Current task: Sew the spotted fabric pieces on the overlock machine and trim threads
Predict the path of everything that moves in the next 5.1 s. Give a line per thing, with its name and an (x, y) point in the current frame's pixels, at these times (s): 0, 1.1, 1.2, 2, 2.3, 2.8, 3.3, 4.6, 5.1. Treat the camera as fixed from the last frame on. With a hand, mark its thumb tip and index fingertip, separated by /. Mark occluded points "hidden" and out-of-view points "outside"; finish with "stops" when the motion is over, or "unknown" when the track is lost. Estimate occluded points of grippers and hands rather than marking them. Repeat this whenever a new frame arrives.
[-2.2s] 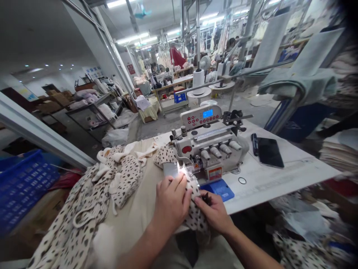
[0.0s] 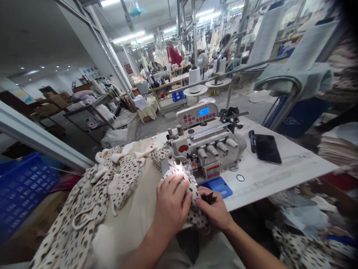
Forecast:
cream spotted fabric garment piece: (186, 182) (185, 189) (186, 189) (181, 187) (181, 187) (183, 190) (181, 186) (177, 173) (179, 173)
left hand: (188, 192)/(190, 182) (181, 187)/(184, 176) (181, 187)/(184, 176) (197, 231)/(197, 220) (189, 232)/(195, 230) (194, 234)/(191, 232) (199, 240)/(195, 246) (190, 197)/(195, 188) (191, 197)/(196, 189)
right hand: (195, 198)/(194, 203) (196, 206)/(193, 198) (195, 202)/(194, 197) (197, 216)/(195, 206) (198, 214)/(197, 206) (199, 211)/(198, 204) (195, 189)/(197, 199) stops

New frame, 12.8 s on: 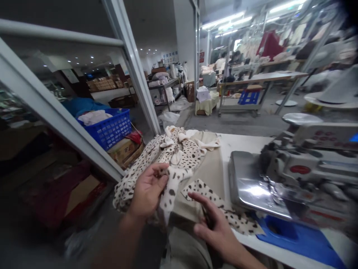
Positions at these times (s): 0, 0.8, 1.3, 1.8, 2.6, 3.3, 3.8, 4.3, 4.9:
cream spotted fabric garment piece: (207, 196) (202, 193) (206, 198) (191, 197) (224, 213) (247, 228) (251, 229) (256, 226) (229, 205)
black thread snips: hidden hidden hidden hidden (246, 203) (283, 215) (291, 222) (302, 232) (329, 237)
left hand: (166, 176)/(163, 165) (167, 197)/(177, 186) (185, 202)/(183, 203) (182, 198)/(182, 187) (232, 202)/(222, 197) (264, 213)/(250, 206) (278, 218)/(260, 202) (280, 208)/(275, 203) (283, 220)/(295, 212)

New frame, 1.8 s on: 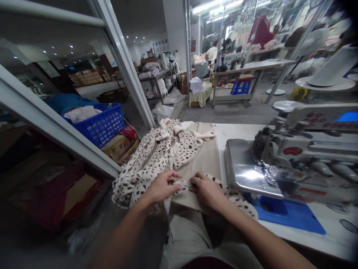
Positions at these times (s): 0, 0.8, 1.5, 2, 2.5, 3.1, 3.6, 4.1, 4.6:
cream spotted fabric garment piece: (190, 185) (223, 197) (244, 208) (248, 209) (252, 206) (227, 189) (222, 188) stops
black thread snips: hidden (243, 186) (276, 193) (284, 199) (293, 206) (316, 208) hidden hidden hidden
left hand: (181, 187)/(180, 177) (230, 187)/(220, 183) (260, 193)/(247, 188) (273, 196)/(256, 184) (274, 187)/(269, 183) (276, 198)/(286, 190) (276, 197)/(285, 194) (276, 198)/(285, 194) (271, 194)/(283, 186)

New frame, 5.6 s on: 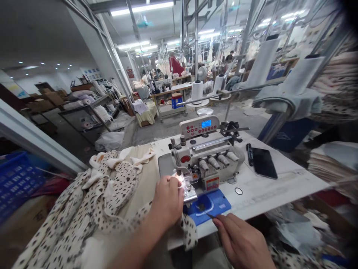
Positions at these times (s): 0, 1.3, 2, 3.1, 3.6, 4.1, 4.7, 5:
cream spotted fabric garment piece: (145, 214) (154, 222) (153, 232) (145, 234) (146, 230) stops
black thread snips: hidden (225, 218) (188, 228) hidden hidden hidden (249, 268) (263, 266)
small cream spotted fabric panel: hidden hidden hidden hidden (46, 226) outside outside outside
left hand: (180, 188)/(180, 187) (195, 201)/(193, 202) (123, 227)/(116, 221) (82, 252)/(89, 246) (52, 203)/(50, 202) outside/(61, 234) outside/(215, 254) (200, 263)/(195, 245)
right hand: (217, 222)/(214, 221) (221, 223)/(217, 218) (175, 233)/(177, 237) (183, 252)/(178, 238) unknown

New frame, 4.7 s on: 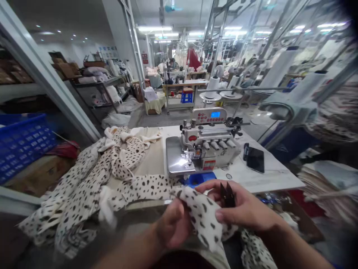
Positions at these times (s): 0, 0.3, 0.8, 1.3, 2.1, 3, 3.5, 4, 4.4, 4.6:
cream spotted fabric garment piece: (148, 188) (148, 188) (148, 188) (147, 187) (142, 187) (145, 177) (157, 189) (159, 189) stops
black thread snips: (227, 196) (235, 211) (218, 215) (212, 207) (183, 189) (193, 174) (201, 174) (197, 172) stops
small cream spotted fabric panel: (202, 215) (209, 210) (213, 227) (197, 212) (181, 210) (186, 170) (185, 169) (183, 173) (181, 175) (181, 175)
left hand: (187, 210)/(205, 197) (192, 203)/(189, 195) (206, 228)/(218, 221) (185, 195)/(188, 196) (174, 187)/(174, 191) (181, 176)/(188, 169) (187, 170)/(187, 168) (188, 167)/(184, 169) (187, 166)/(182, 168) (186, 165)/(182, 168)
right hand: (217, 216)/(199, 191) (230, 225)/(214, 201) (214, 231)/(205, 215) (202, 208)/(204, 212) (175, 186)/(179, 194) (183, 170)/(182, 174) (190, 170)/(193, 171) (186, 170)/(188, 174) stops

